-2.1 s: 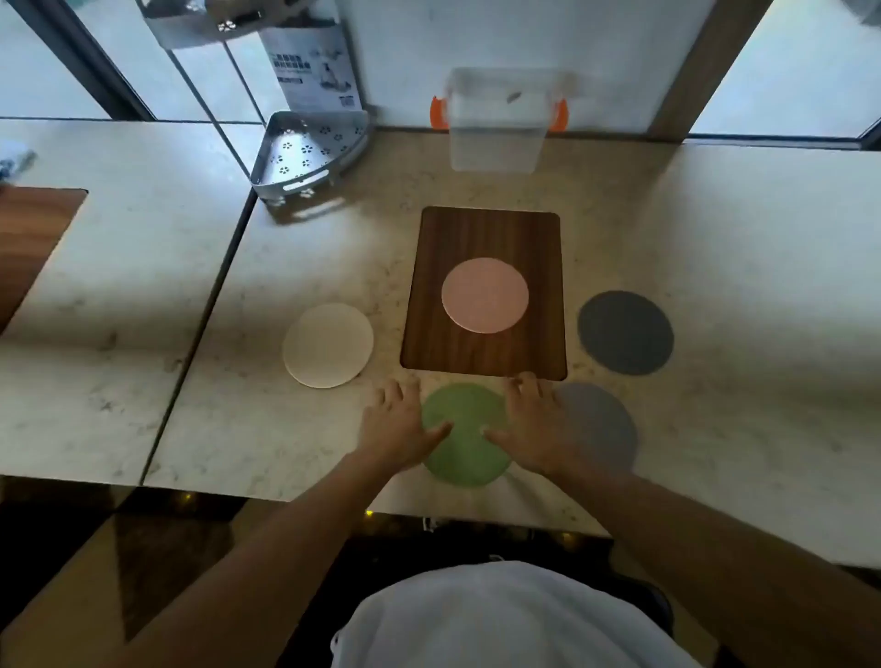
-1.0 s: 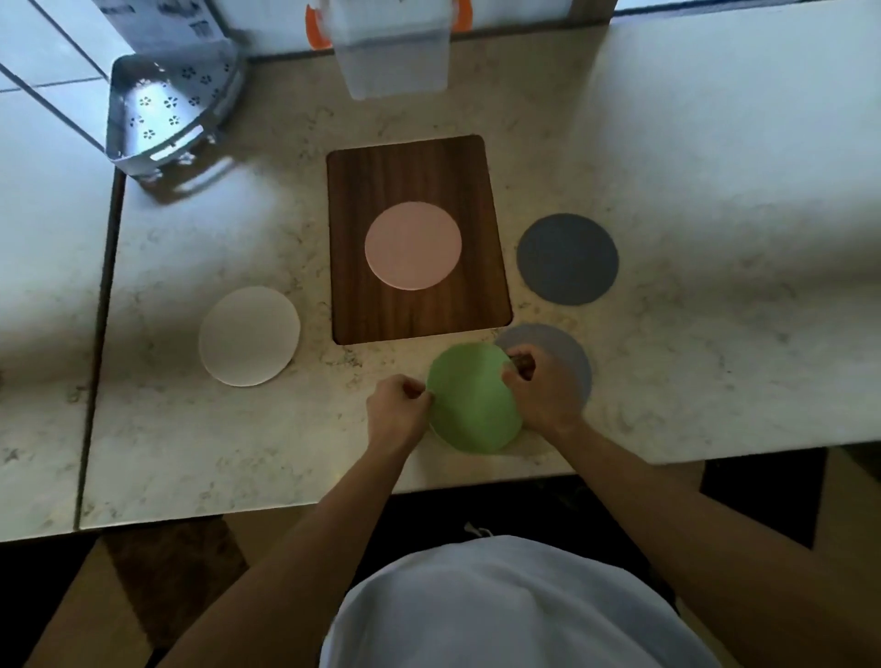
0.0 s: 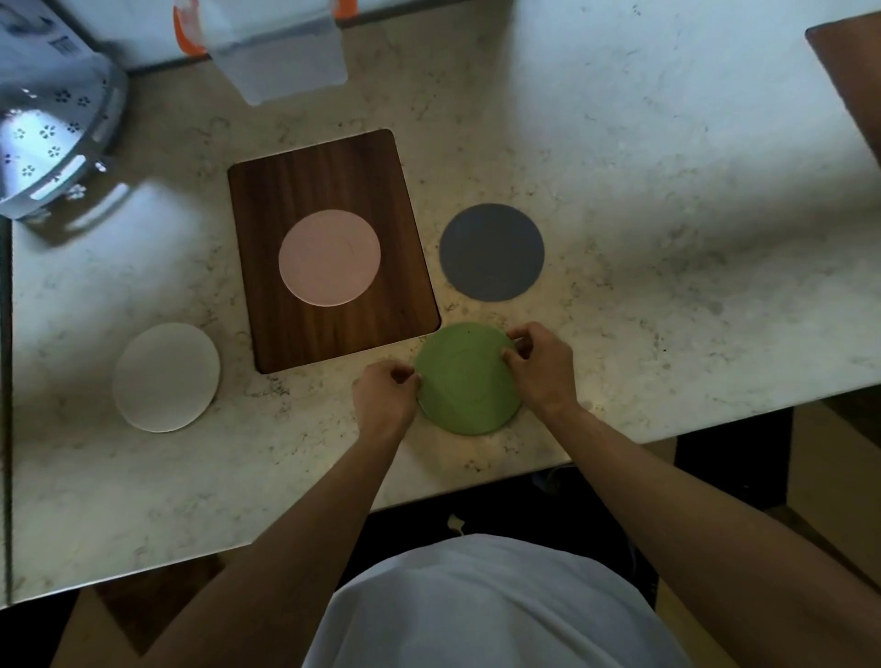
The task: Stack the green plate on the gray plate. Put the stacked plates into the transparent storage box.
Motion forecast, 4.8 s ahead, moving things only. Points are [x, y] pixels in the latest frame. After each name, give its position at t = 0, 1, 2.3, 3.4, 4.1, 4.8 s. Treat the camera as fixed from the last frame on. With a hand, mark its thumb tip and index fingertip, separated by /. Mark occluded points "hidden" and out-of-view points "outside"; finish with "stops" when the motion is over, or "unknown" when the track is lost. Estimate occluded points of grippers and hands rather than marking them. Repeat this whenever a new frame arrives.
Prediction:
green round plate: [468, 377] [474, 375] [490, 250] [342, 251] [320, 255] [303, 264]
left hand: [420, 376]/[419, 373] [426, 377]/[422, 370] [450, 258]/[446, 257] [300, 271]/[292, 261] [282, 272]/[286, 276] [274, 282]/[276, 278]
right hand: [505, 350]/[510, 340] [508, 346]/[513, 331] [517, 232]/[532, 218] [369, 219]/[379, 200] [347, 230]/[363, 212] [308, 229]/[314, 221]

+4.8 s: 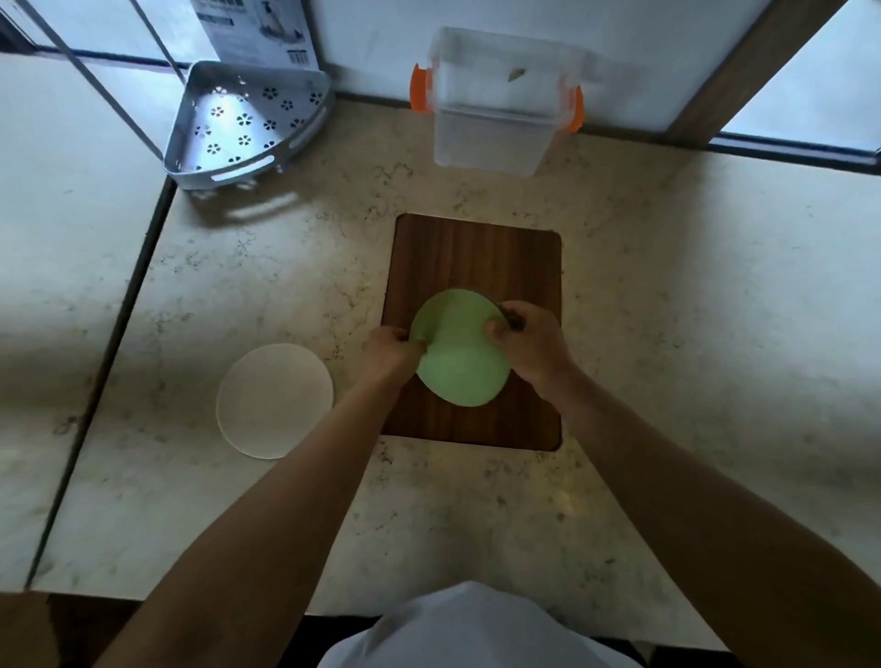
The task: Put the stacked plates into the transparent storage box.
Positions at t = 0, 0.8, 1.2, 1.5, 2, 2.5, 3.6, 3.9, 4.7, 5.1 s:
green round plate: [461, 347] [319, 394] [282, 397] [294, 396] [293, 396] [324, 400] [493, 333] [516, 294] [531, 31] [508, 41]
left hand: [420, 348]/[416, 340] [248, 409]/[245, 403] [214, 410]/[209, 403] [221, 411]/[220, 402] [233, 415]/[232, 414] [270, 405]/[250, 396] [436, 333]/[440, 322] [453, 283]/[461, 276] [450, 18]/outside [451, 23]/[460, 20]
right hand: [485, 320]/[486, 309] [331, 372]/[333, 360] [295, 369]/[303, 351] [311, 366]/[319, 354] [308, 370]/[321, 354] [349, 371]/[347, 355] [554, 319]/[556, 292] [583, 277]/[584, 258] [602, 24]/[602, 3] [563, 30]/[561, 20]

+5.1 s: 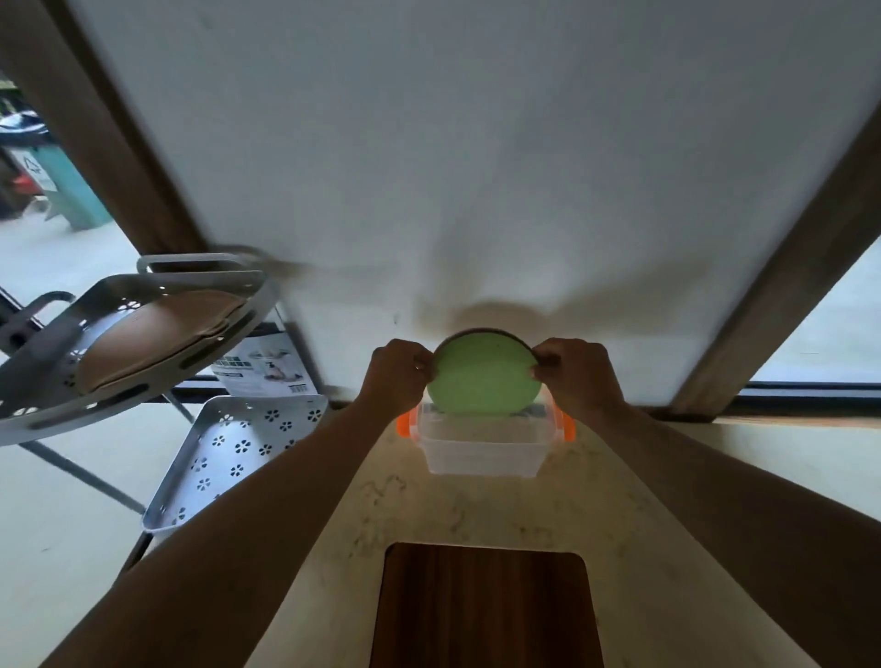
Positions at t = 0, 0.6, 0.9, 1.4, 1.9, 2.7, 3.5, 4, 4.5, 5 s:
green round plate: [483, 375] [482, 389] [483, 388] [482, 389] [483, 391] [480, 401] stops
left hand: [425, 376]/[434, 371] [436, 383]/[440, 380] [436, 380]/[435, 372] [437, 376]/[437, 365] [440, 401]/[433, 367] [475, 538]/[384, 368] [414, 630]/[290, 351] unknown
right hand: [532, 371]/[528, 362] [521, 383]/[521, 372] [520, 377]/[529, 366] [521, 368]/[527, 371] [514, 402]/[529, 364] [628, 601]/[636, 376] outside/[738, 354] unknown

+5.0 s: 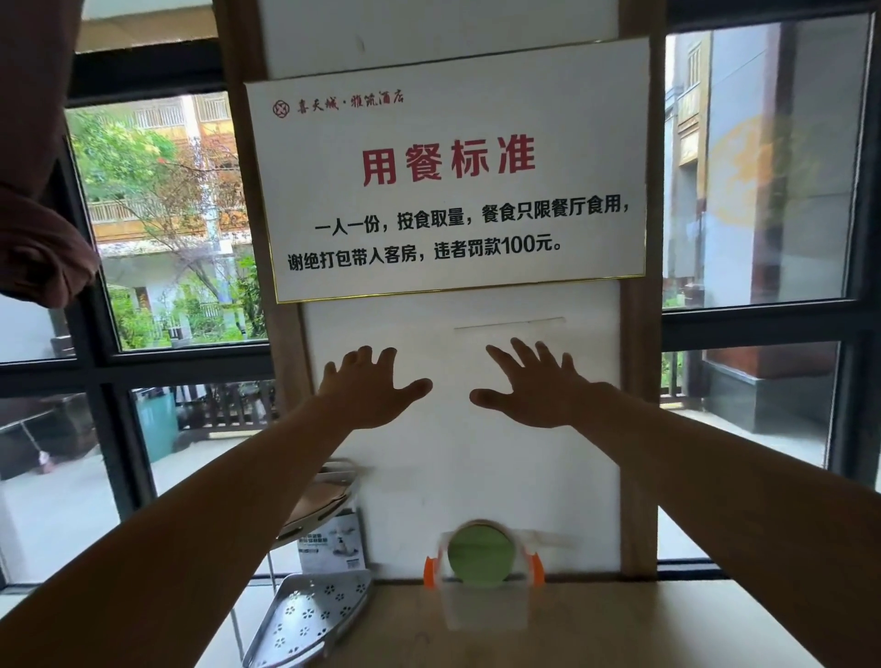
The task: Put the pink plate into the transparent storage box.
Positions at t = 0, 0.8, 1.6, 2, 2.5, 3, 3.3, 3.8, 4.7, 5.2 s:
pink embossed plates with hanging tabs: [317, 499] [317, 499] [302, 499] [314, 478] [362, 470] [447, 493] [466, 503] [476, 525] [480, 549] [481, 549]
left hand: [425, 382]/[388, 352] [305, 486]/[278, 472] [313, 513]/[321, 506] [312, 490]/[321, 477] [339, 458]/[333, 427] [418, 478]/[420, 477] [441, 481]/[446, 478] [450, 512]/[452, 511] [455, 539]/[453, 535] [458, 542]/[460, 533]
right hand: [476, 394]/[494, 345] [341, 484]/[360, 452] [337, 492]/[338, 507] [323, 459]/[319, 464] [372, 424]/[374, 437] [443, 446]/[449, 455] [476, 472]/[482, 466] [497, 510]/[499, 508] [500, 532]/[502, 528] [499, 541]/[499, 528]

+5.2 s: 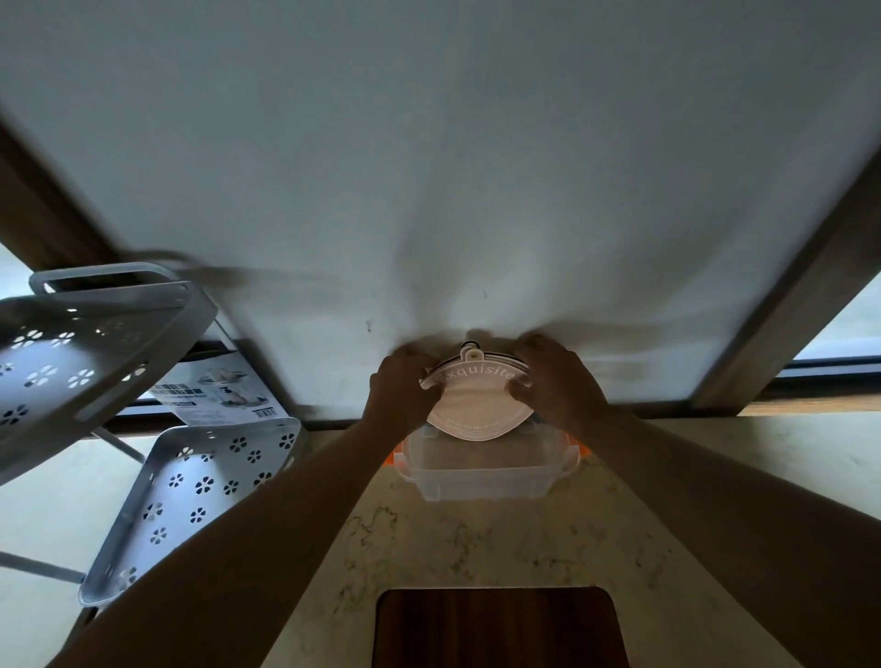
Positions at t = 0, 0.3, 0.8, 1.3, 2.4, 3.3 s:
right hand: [513, 386]/[513, 361] [508, 386]/[515, 373] [514, 384]/[519, 371] [506, 380]/[510, 360] [501, 389]/[515, 378] [509, 379]/[513, 362]

